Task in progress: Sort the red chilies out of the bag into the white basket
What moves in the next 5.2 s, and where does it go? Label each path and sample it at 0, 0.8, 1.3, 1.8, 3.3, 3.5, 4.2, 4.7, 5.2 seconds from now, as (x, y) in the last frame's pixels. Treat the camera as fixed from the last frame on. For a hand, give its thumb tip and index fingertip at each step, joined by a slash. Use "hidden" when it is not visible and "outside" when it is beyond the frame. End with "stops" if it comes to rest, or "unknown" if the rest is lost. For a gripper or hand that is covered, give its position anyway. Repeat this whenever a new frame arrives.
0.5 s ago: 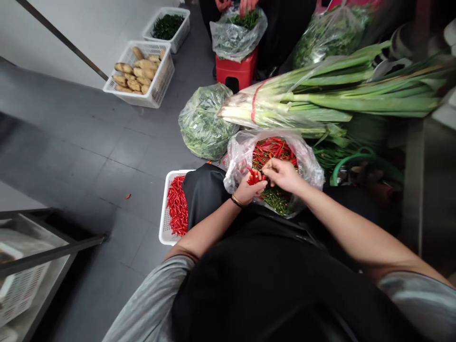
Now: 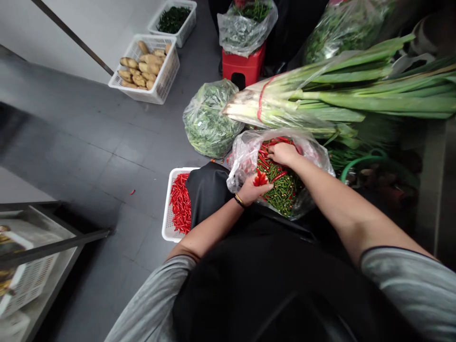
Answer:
handful of red chilies: (261, 179) (261, 175) (253, 169) (264, 181) hidden hidden hidden hidden hidden
handful of red chilies: hidden hidden hidden hidden hidden hidden (263, 181) (270, 194) (261, 186)
left hand: (276, 186)/(265, 183) (275, 184)/(267, 182) (272, 176)/(261, 173) (278, 194)/(268, 184) (188, 189)/(180, 187) (186, 185)/(177, 180) (275, 175)/(273, 180) (278, 188)/(278, 194) (277, 187)/(265, 190)
right hand: (268, 156)/(271, 155) (277, 180)/(280, 186) (273, 179)/(271, 174) (270, 189)/(274, 191) (280, 158)/(285, 155) (287, 153)/(292, 155) (290, 178)/(289, 180) (278, 188)/(283, 189) (283, 172)/(285, 171)

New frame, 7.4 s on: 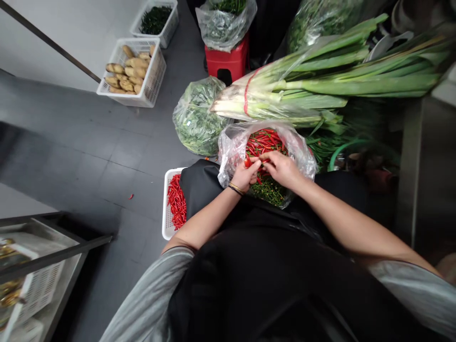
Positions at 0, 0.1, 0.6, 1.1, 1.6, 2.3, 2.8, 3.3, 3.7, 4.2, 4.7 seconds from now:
handful of red chilies: (249, 164) (249, 162) (247, 173) (256, 201) (247, 190) (238, 169) (247, 175) (240, 180) (243, 169) (240, 169) (238, 167)
left hand: (264, 161)/(259, 162) (264, 157)/(257, 162) (259, 172)/(258, 175) (268, 210)/(259, 211) (263, 197)/(252, 198) (258, 175)/(249, 173) (264, 179)/(251, 181) (249, 182)/(247, 184) (260, 171)/(247, 171) (256, 168)/(244, 172) (253, 165)/(243, 171)
right hand: (264, 163)/(257, 158) (262, 168)/(255, 160) (259, 182)/(261, 189) (262, 194)/(271, 204) (252, 187)/(266, 198) (259, 165)/(260, 168) (260, 171)/(265, 176) (267, 169)/(264, 173) (260, 171)/(261, 173) (251, 176)/(252, 176) (250, 183)/(254, 187)

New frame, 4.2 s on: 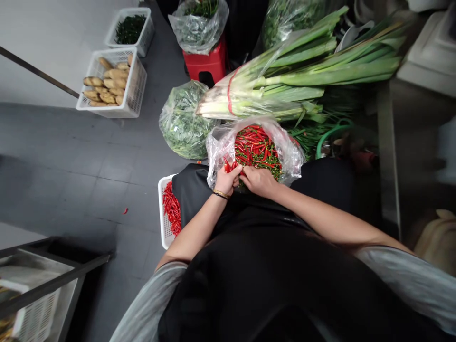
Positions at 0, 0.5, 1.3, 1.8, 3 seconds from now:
handful of red chilies: (230, 168) (228, 167) (242, 176) (240, 176) (245, 181)
left hand: (246, 166)/(235, 171) (242, 163)/(234, 170) (255, 169)/(247, 175) (249, 166)/(246, 172) (203, 184)/(205, 188)
right hand: (242, 174)/(244, 174) (242, 181)/(247, 184) (271, 171)/(272, 172) (263, 157)/(272, 160) unknown

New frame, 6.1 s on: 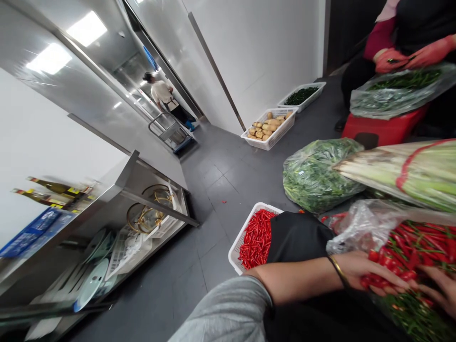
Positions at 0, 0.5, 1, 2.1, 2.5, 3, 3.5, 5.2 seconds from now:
handful of red chilies: (388, 271) (386, 271) (374, 253) (403, 268) (418, 282) (423, 293) (384, 261) hidden
left hand: (409, 292)/(411, 288) (404, 288)/(407, 285) (408, 270)/(391, 264) (445, 283)/(434, 281) outside/(442, 288) (439, 319)/(417, 300) (411, 271)/(405, 273) (272, 224)/(266, 220)

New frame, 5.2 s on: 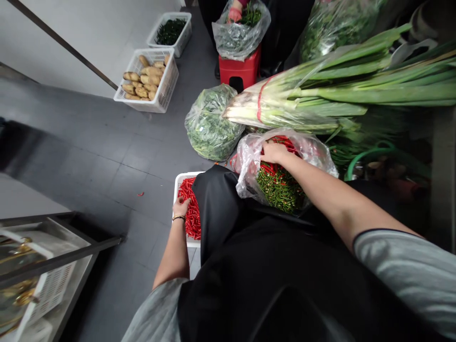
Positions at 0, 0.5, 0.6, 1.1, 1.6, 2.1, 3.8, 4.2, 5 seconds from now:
handful of red chilies: hidden hidden hidden hidden (272, 177) (258, 180) (265, 188) (268, 181) (264, 189)
left hand: (193, 197)/(187, 197) (266, 186)/(263, 180) (283, 181)/(279, 179) (279, 184)/(281, 180) (275, 175)/(276, 174) (269, 176)/(262, 179) (273, 182)/(272, 181) (284, 181)/(274, 183) (272, 175)/(268, 181)
right hand: (258, 157)/(263, 145) (297, 174)/(290, 167) (302, 167)/(296, 161) (285, 177)/(285, 180) (276, 189)/(279, 197) (281, 179)/(280, 175) (288, 165)/(294, 168) (277, 193)/(283, 197) (290, 168)/(296, 169)

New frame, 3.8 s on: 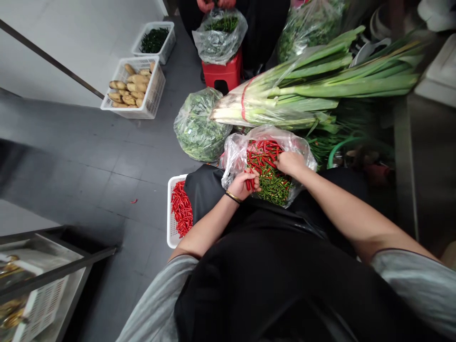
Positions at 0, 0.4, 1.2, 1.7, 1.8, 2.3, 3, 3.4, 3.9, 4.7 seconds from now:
handful of red chilies: (251, 181) (253, 175) (251, 183) (251, 185) (250, 186) (248, 182) (242, 176) (244, 178) (247, 174) (255, 177)
left hand: (258, 175)/(257, 175) (267, 173)/(260, 177) (256, 169)/(254, 175) (261, 173)/(257, 180) (258, 176)/(256, 179) (255, 173)/(253, 176) (251, 169)/(248, 170) (256, 168)/(248, 175) (263, 169)/(254, 174) (271, 181)/(265, 181)
right hand: (274, 160)/(279, 162) (262, 185)/(269, 190) (276, 162)/(281, 163) (261, 186)/(263, 187) (260, 168)/(263, 161) (260, 175)/(250, 156) (283, 151)/(277, 142) (264, 155)/(268, 151) (261, 184)/(266, 190) (269, 172)/(272, 175)

